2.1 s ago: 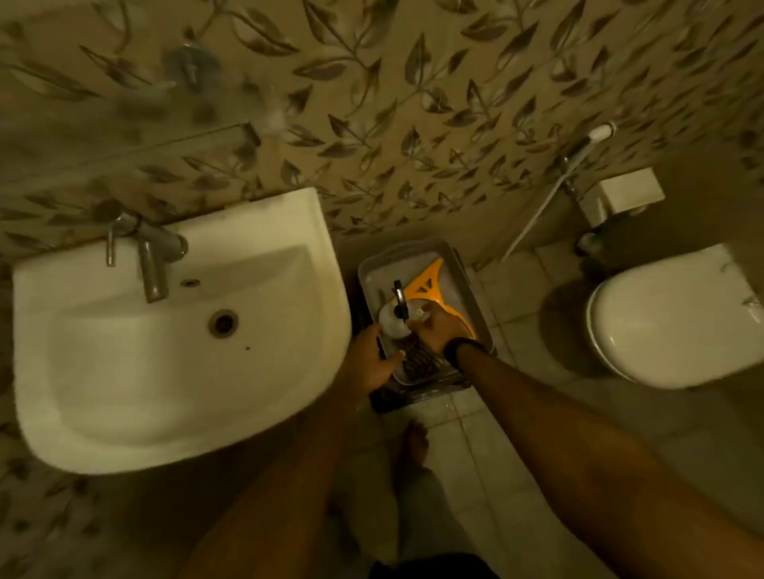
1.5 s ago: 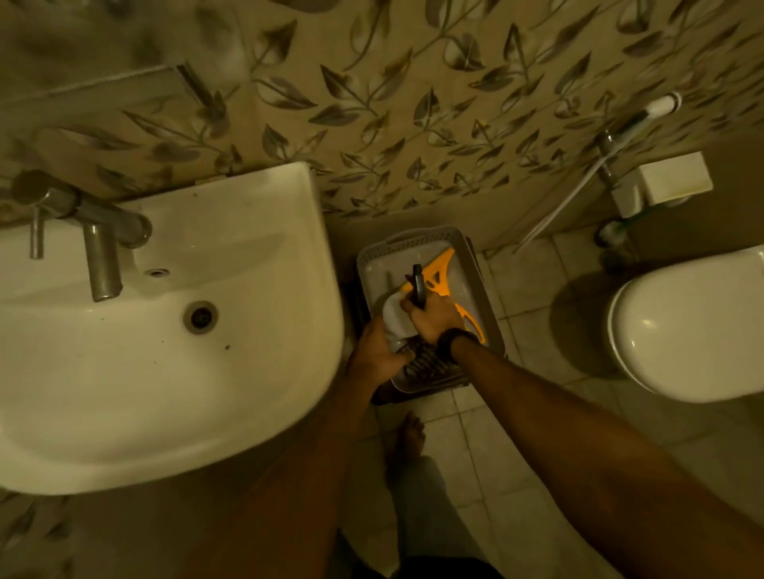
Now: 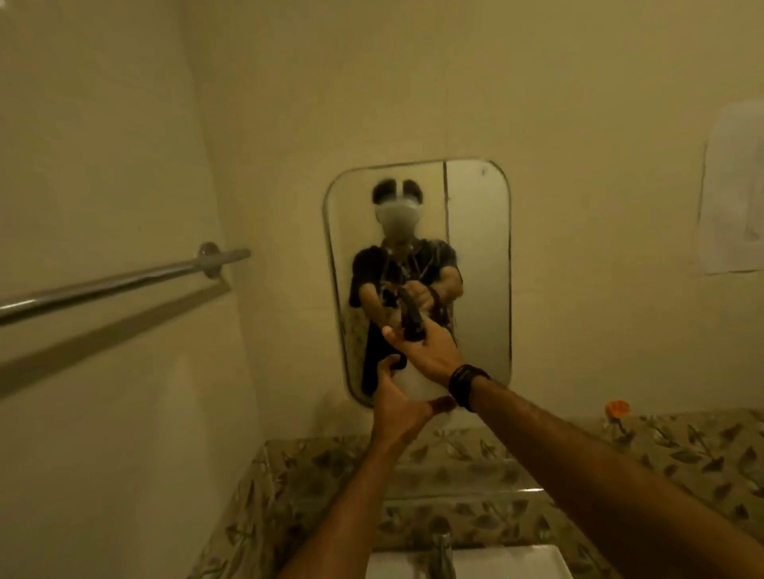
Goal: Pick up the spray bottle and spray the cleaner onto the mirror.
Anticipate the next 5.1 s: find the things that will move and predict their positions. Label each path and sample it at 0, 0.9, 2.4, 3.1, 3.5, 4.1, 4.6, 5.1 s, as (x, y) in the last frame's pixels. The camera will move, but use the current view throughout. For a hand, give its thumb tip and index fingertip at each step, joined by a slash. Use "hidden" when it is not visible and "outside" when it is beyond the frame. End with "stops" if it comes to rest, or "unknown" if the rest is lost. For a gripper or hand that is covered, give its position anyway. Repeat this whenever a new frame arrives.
white spray bottle with black nozzle: (418, 368) (413, 294) (444, 314) (427, 363) (488, 360) (458, 410) (421, 465) (505, 472)
left hand: (455, 399)/(401, 358) (440, 308)/(399, 292) (467, 336)/(440, 322) (450, 379)/(418, 373) (516, 387)/(488, 374) (487, 441)/(442, 424) (442, 485)/(399, 464) (521, 506)/(495, 486)
right hand: (387, 330)/(393, 323) (378, 254)/(394, 249) (418, 267)/(425, 270) (402, 314)/(408, 324) (466, 311)/(472, 325) (431, 376)/(443, 381) (396, 421)/(402, 424) (486, 423)/(493, 438)

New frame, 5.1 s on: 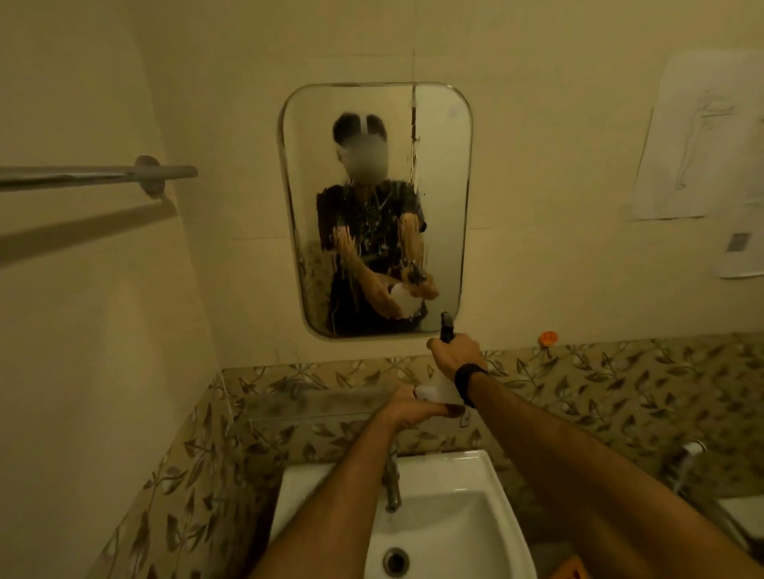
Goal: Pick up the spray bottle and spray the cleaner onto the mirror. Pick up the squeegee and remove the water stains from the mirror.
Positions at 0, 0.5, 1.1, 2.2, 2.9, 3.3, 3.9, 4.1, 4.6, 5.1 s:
white spray bottle with black nozzle: (443, 380) (511, 488) outside outside outside outside outside hidden hidden hidden
orange squeegee: hidden outside outside outside outside (596, 512) (535, 301) (468, 259) (374, 179) (321, 115)
left hand: (454, 406)/(434, 393) (522, 520)/(490, 491) outside outside outside outside (549, 418)/(536, 393) (486, 384)/(473, 355) (365, 297)/(364, 267) (284, 201)/(268, 169)
right hand: (431, 342)/(436, 354) (493, 431)/(499, 438) (613, 539)/outside outside/(557, 572) outside (605, 531)/(607, 535) (532, 321)/(536, 327) (466, 282)/(470, 280) (372, 197)/(379, 192) (321, 128)/(327, 148)

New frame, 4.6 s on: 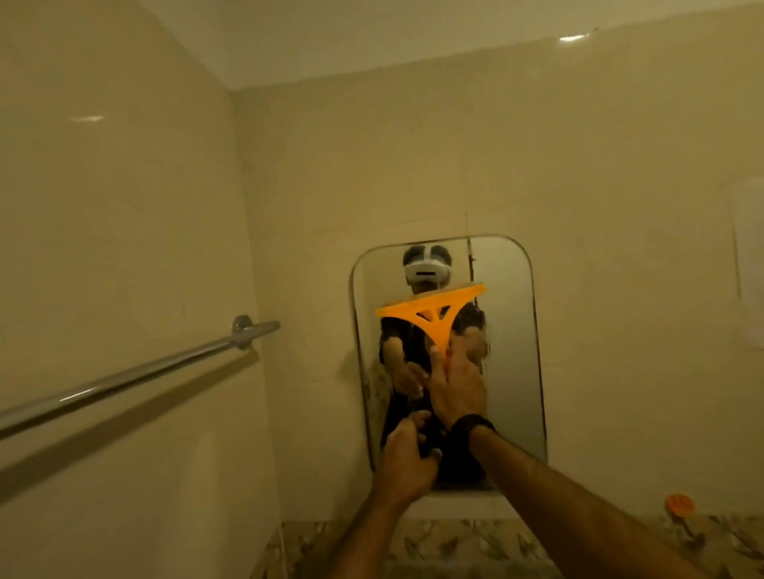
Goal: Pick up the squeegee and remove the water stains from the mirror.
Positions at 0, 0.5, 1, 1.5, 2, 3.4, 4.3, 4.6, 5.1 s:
orange squeegee: (437, 324) (386, 272) (389, 291) (398, 312) (405, 301) (406, 323) (410, 362) (411, 354) (417, 428)
left hand: (434, 449)/(431, 413) (352, 346)/(339, 318) (348, 341)/(331, 315) (346, 342)/(332, 317) (345, 343)/(331, 318) (345, 345)/(331, 319) (345, 357)/(328, 330) stops
right hand: (436, 345)/(443, 337) (386, 287)/(391, 300) (384, 308)/(384, 318) (396, 327)/(396, 339) (403, 319)/(405, 334) (404, 342)/(404, 355) (411, 379)/(411, 390) (410, 370)/(413, 375) (418, 448)/(415, 458)

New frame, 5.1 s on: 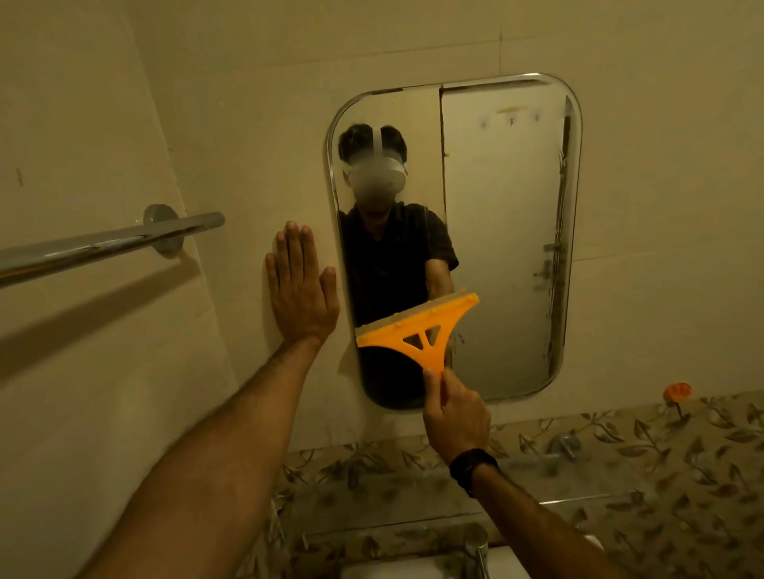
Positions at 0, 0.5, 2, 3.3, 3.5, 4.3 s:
orange squeegee: (426, 346) (419, 331) (437, 346) (461, 290) (454, 232) (384, 122)
left hand: (323, 264)/(295, 229) (327, 265)/(293, 230) (328, 265)/(292, 232) (326, 261)/(294, 223) (315, 218)/(284, 178) (318, 197)/(284, 157)
right hand: (430, 370)/(425, 381) (424, 355)/(419, 358) (441, 379)/(437, 402) (465, 317)/(461, 344) (460, 261)/(454, 280) (398, 127)/(430, 162)

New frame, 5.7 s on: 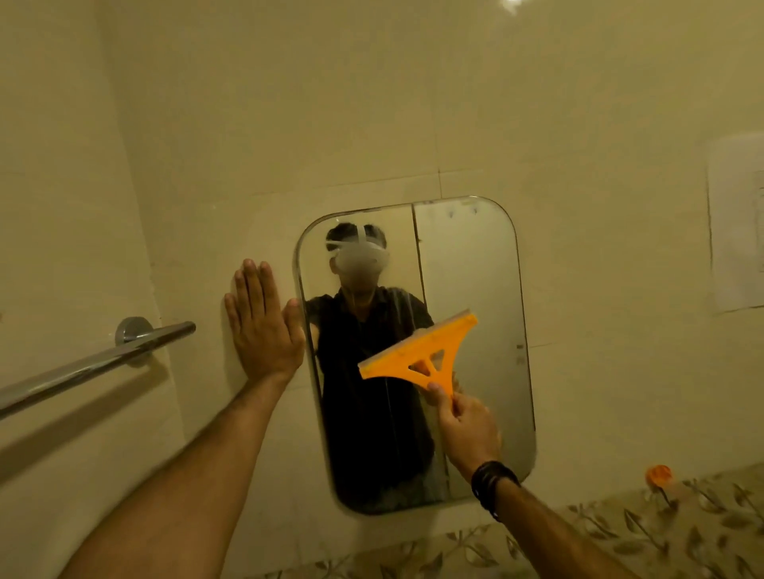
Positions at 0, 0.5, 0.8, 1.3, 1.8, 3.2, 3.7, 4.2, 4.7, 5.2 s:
orange squeegee: (431, 367) (431, 287) (440, 397) (448, 366) (456, 483) (410, 495) (455, 525) (499, 382) (486, 272) (429, 228)
left hand: (289, 299)/(255, 266) (290, 301)/(255, 268) (293, 320)/(258, 290) (298, 339)/(262, 309) (298, 342)/(262, 314) (300, 349)/(262, 322) (301, 349)/(262, 322) (296, 337)/(265, 311) (299, 311)/(265, 284) (297, 315)/(266, 287)
right hand: (438, 383)/(443, 424) (435, 301)/(431, 336) (442, 411)/(448, 455) (451, 385)/(460, 432) (459, 498)/(466, 552) (411, 520)/(429, 570) (460, 547)/outside (503, 398)/(511, 437) (485, 287)/(487, 313) (429, 237)/(454, 263)

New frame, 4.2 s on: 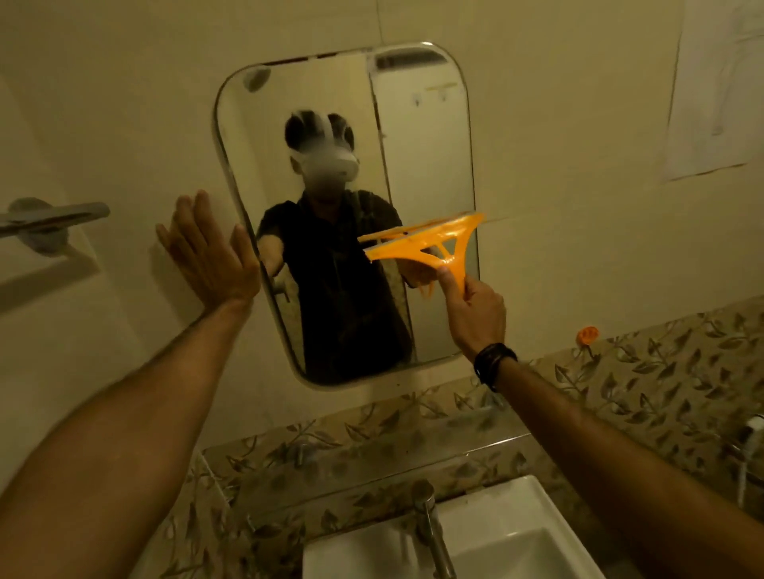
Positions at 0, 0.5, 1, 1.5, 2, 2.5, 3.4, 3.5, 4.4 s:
orange squeegee: (443, 253) (429, 133) (362, 76) (328, 140) (412, 130) (341, 152) (422, 84) (422, 100) (462, 217)
left hand: (232, 221)/(192, 193) (230, 191)/(186, 162) (230, 197)/(188, 165) stops
right hand: (445, 267)/(452, 303) (427, 149)/(431, 181) (362, 87)/(394, 122) (325, 142)/(365, 146) (423, 139)/(450, 143) (340, 158)/(386, 160) (424, 79)/(436, 126) (426, 104)/(436, 148) (464, 228)/(467, 265)

